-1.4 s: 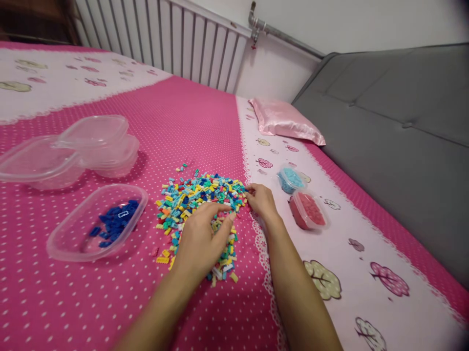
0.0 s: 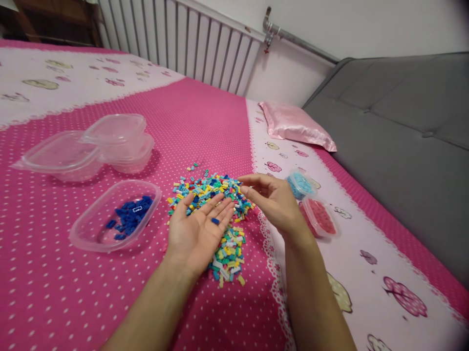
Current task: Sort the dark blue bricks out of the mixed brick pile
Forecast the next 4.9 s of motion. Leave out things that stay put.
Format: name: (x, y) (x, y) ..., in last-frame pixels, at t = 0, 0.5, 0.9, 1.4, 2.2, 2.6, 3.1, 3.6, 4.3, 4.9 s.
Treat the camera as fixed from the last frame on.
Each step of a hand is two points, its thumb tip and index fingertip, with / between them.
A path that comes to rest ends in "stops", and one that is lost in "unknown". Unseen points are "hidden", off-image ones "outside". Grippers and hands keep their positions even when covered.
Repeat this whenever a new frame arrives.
dark blue brick: hidden hidden (244, 198) (250, 193) (230, 192) (203, 218) stops
left hand: (198, 194)/(219, 193) (190, 194)/(213, 192) stops
right hand: (241, 189)/(237, 182) (247, 198)/(243, 193) (247, 202)/(245, 199) (251, 197)/(248, 193) (232, 194)/(233, 189) (234, 193)/(232, 188) (253, 198)/(248, 197) (250, 204)/(247, 202) (246, 186)/(244, 186) (243, 181)/(241, 177)

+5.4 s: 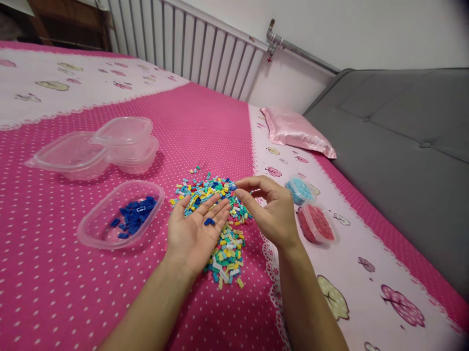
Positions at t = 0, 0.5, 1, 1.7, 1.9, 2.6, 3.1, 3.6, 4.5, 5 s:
dark blue brick: (233, 188) (203, 218) stops
dark blue brick: hidden hidden hidden (252, 193) (250, 186) (240, 185) (231, 189) (212, 218) stops
right hand: (239, 191)/(236, 186) (251, 191)/(245, 186) (242, 204)/(239, 198) (253, 198)/(251, 195) (251, 190)/(249, 188) (243, 189)/(237, 183) (237, 192)/(230, 184) (254, 185)/(250, 181) (246, 206)/(240, 198) (250, 204)/(246, 201)

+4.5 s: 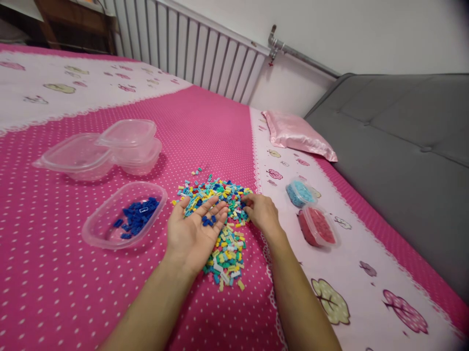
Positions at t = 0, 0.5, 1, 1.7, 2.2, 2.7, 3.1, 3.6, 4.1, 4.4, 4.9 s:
dark blue brick: (243, 204) (248, 202) (252, 187) (250, 185) (236, 191) (206, 216) stops
dark blue brick: hidden hidden hidden hidden hidden hidden hidden (243, 204) (245, 188) (247, 182) (252, 182)
right hand: (247, 208)/(241, 200) (251, 206)/(247, 203) (254, 189)/(253, 187) (252, 188)/(253, 185) (242, 194)/(239, 190) (254, 189)/(251, 186) (248, 206)/(244, 202) (247, 207)/(244, 204) (247, 191)/(244, 188) (251, 188)/(248, 183) (254, 189)/(252, 184)

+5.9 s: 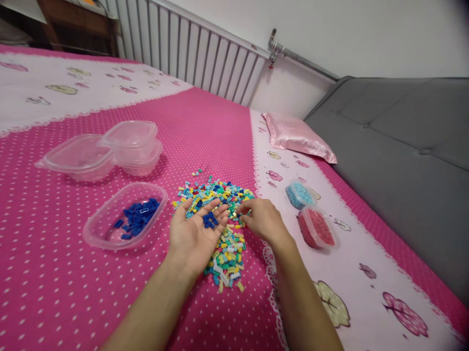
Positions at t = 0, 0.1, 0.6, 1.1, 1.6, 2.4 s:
dark blue brick: hidden hidden (240, 208) (252, 184) (215, 219) hidden
left hand: (197, 201)/(216, 198) (197, 201)/(216, 198) (196, 200)/(216, 199) (196, 201)/(216, 199) (197, 201)/(216, 200) (193, 201)/(193, 211)
right hand: (244, 216)/(237, 212) (245, 219)/(237, 214) (242, 211)/(239, 206) (250, 192)/(250, 181) (241, 196)/(242, 180) (250, 198)/(248, 192)

